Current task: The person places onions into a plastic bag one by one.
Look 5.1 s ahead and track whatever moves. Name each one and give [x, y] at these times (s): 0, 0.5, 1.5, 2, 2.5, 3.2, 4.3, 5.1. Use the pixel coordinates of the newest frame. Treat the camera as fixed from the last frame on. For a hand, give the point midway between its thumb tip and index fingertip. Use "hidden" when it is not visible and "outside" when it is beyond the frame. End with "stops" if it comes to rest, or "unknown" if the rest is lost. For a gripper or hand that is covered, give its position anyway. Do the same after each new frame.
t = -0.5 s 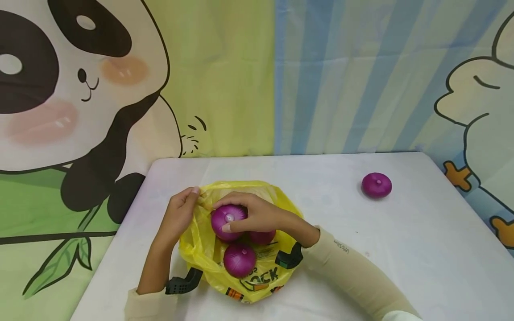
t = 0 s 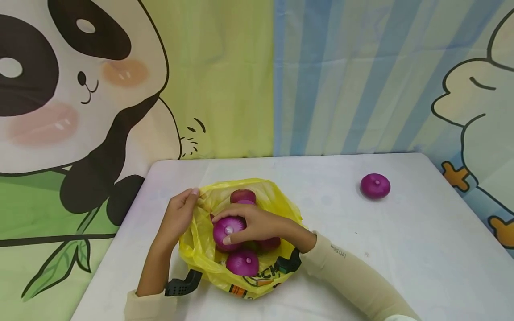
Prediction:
purple onion: [230, 233] [231, 242] [243, 240] stops
right hand: [216, 233] [216, 246] [243, 224] [260, 213] [284, 199] [323, 186] [381, 167] [370, 179]

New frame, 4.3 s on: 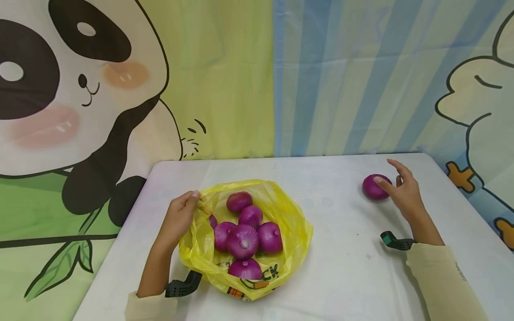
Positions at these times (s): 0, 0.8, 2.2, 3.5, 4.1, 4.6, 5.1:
purple onion: [377, 187] [372, 187] [352, 178] [293, 158] [250, 171] [217, 211] [222, 212]
right hand: [383, 168] [371, 180] [352, 171] [295, 153] [251, 168] [214, 206] [216, 206]

